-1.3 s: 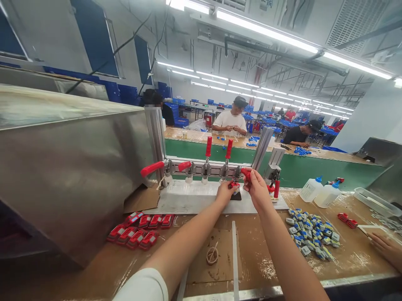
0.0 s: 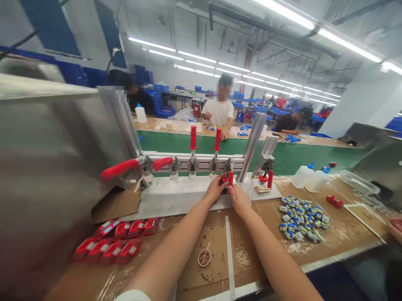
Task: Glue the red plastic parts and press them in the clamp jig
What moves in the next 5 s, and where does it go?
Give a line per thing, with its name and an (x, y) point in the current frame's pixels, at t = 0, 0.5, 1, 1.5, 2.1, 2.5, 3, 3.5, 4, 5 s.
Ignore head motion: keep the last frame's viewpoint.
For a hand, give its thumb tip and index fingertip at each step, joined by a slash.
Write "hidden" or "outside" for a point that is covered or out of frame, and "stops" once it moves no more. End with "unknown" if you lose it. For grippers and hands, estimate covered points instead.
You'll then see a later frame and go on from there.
large red toggle clamp handle: (270, 179) (272, 179) (279, 145) stops
red plastic toy car body: (263, 178) (263, 178) (263, 178) (279, 175) hidden hidden hidden hidden hidden hidden
red plastic toy car body: hidden hidden hidden hidden (156, 226) (203, 214) (210, 221) stops
thin glue applicator stick: (206, 253) (206, 253) (206, 253) (206, 253) (207, 254) (206, 254) (218, 217) stops
left hand: (227, 182)/(228, 174) (223, 184)/(228, 173) (223, 185)/(227, 173) (225, 185)/(228, 173) (157, 234)/(158, 224) (208, 225)/(208, 210) (216, 230)/(215, 215) (216, 230)/(216, 215) (213, 230)/(219, 215) (211, 232)/(217, 210)
right hand: (229, 186)/(227, 193) (286, 173)/(281, 181) (282, 157)/(281, 157) (279, 168)/(283, 168) (205, 247)/(218, 246) (209, 250)/(219, 252) (221, 210)/(231, 219) (217, 211)/(227, 219) (220, 210)/(231, 216) (219, 208)/(231, 216)

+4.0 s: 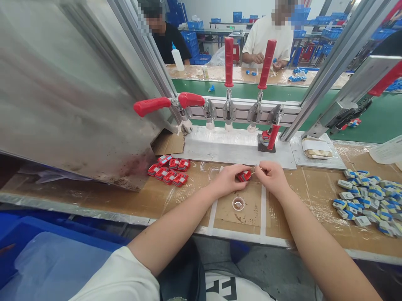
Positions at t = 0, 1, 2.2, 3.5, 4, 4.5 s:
red plastic toy car body: (244, 176) (242, 176) (243, 175) (239, 166) (242, 171) (241, 171)
thin glue applicator stick: (252, 172) (251, 172) (252, 175) (238, 201) stops
blue and white plastic insert: hidden hidden hidden (334, 172) (252, 168) (245, 169)
left hand: (245, 183)/(253, 171) (243, 184)/(251, 165) (244, 183)/(251, 166) (247, 178)/(243, 158) (247, 184)/(246, 159) (249, 184)/(246, 161)
right hand: (255, 167)/(269, 175) (254, 164)/(267, 176) (254, 168)/(267, 177) (325, 177)/(327, 175) (254, 176)/(251, 169) (256, 175)/(252, 176)

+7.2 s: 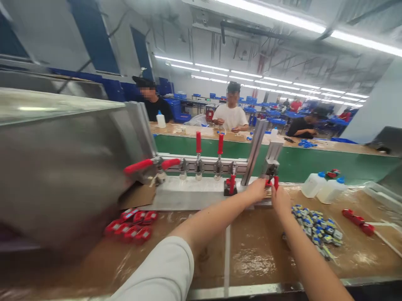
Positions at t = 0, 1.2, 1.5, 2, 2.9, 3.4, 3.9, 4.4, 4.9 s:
thin glue applicator stick: hidden (206, 252) (211, 240) (215, 215) (206, 250) (212, 217) (212, 217) (215, 217) (212, 227)
left hand: (268, 194)/(268, 186) (213, 222)/(214, 210) (214, 230)/(214, 213) (215, 232)/(215, 213) (214, 228)/(213, 216) (213, 230)/(213, 216) (213, 228)/(213, 217) (214, 228)/(214, 216) (214, 218)/(210, 207)
right hand: (272, 186)/(273, 190) (208, 250)/(219, 249) (214, 231)/(224, 234) (216, 213)/(224, 221) (209, 252)/(220, 247) (217, 213)/(224, 221) (217, 216)/(224, 223) (219, 215)/(227, 221) (198, 249)/(212, 247)

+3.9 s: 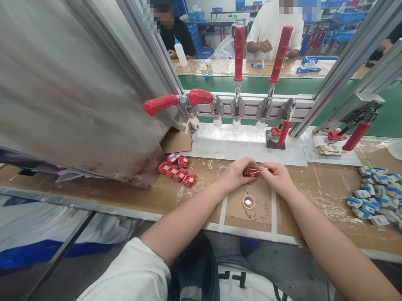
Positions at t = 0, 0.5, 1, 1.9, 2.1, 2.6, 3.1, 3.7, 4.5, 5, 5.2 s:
short red toggle clamp handle: (284, 133) (284, 133) (284, 133) (284, 133) (284, 133) (284, 133) (284, 133) (284, 133) (308, 115) (296, 121) (291, 128)
red plastic toy car body: (251, 171) (251, 172) (248, 162) (254, 164) (249, 164) (253, 170) (256, 172) (272, 156) (274, 132) stops
thin glue applicator stick: (255, 169) (259, 169) (255, 179) (248, 198) stops
blue and white plastic insert: hidden hidden hidden (301, 163) (270, 153) (262, 165) (260, 166) hidden hidden hidden hidden
left hand: (255, 178)/(255, 168) (255, 179)/(256, 167) (256, 170)/(251, 158) (258, 172)/(256, 159) (254, 170)/(251, 158) (256, 177)/(254, 156) (257, 170)/(257, 154) (281, 165)/(277, 151) (287, 134)/(280, 127) (278, 135)/(276, 125) (277, 135)/(277, 125)
right hand: (260, 169)/(270, 177) (263, 168)/(275, 176) (242, 198)/(256, 197) (298, 170)/(295, 159) (274, 158)/(270, 148) (265, 171)/(260, 159) (260, 179)/(255, 159) (275, 153)/(268, 164) (322, 116)/(310, 107) (296, 136)/(292, 137) (285, 144)/(279, 144)

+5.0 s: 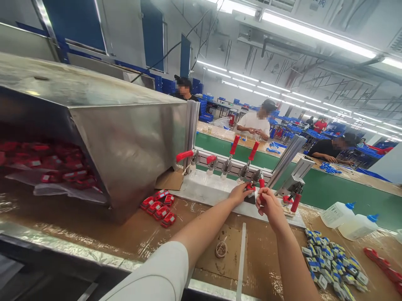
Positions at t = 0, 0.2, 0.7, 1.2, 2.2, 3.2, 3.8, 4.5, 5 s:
short red toggle clamp handle: (261, 184) (259, 188) (256, 191) stops
red plastic toy car body: hidden hidden hidden (199, 221) (229, 220) (230, 218) (229, 219) (230, 219) (231, 215)
thin glue applicator stick: (222, 247) (222, 247) (222, 247) (224, 247) (236, 217) (227, 246) (237, 217) (237, 217) (224, 247)
left hand: (252, 192)/(252, 184) (252, 192)/(252, 184) (205, 214)/(205, 208) (200, 228)/(208, 219) (232, 230)/(238, 217) (234, 226)/(239, 214) (233, 228)/(239, 214) (233, 228)/(239, 214) (233, 223)/(237, 211)
right hand: (261, 193)/(259, 194) (255, 198)/(252, 198) (247, 205)/(245, 203) (225, 242)/(231, 252) (240, 214)/(245, 225) (229, 241)/(240, 245) (242, 213)/(248, 225) (242, 214)/(250, 224) (223, 241)/(233, 246)

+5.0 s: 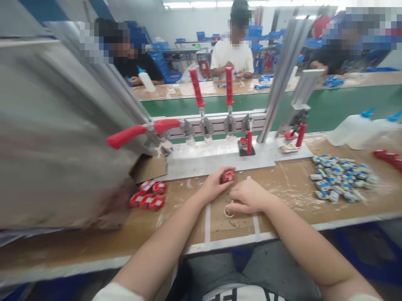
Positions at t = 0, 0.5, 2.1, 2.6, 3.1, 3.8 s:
large red toggle clamp handle: (301, 135) (301, 135) (301, 135) (301, 135) (301, 135) (319, 121)
red plastic toy car body: (228, 176) (227, 174) (279, 219) (295, 197) (308, 180) (286, 137)
blue and white plastic insert: hidden (319, 176) (288, 219) hidden hidden hidden
left hand: (233, 183)/(234, 170) (235, 180)/(231, 167) (296, 240)/(285, 198) unknown
right hand: (226, 205)/(238, 204) (315, 179)/(318, 175) (291, 229)/(285, 220) unknown

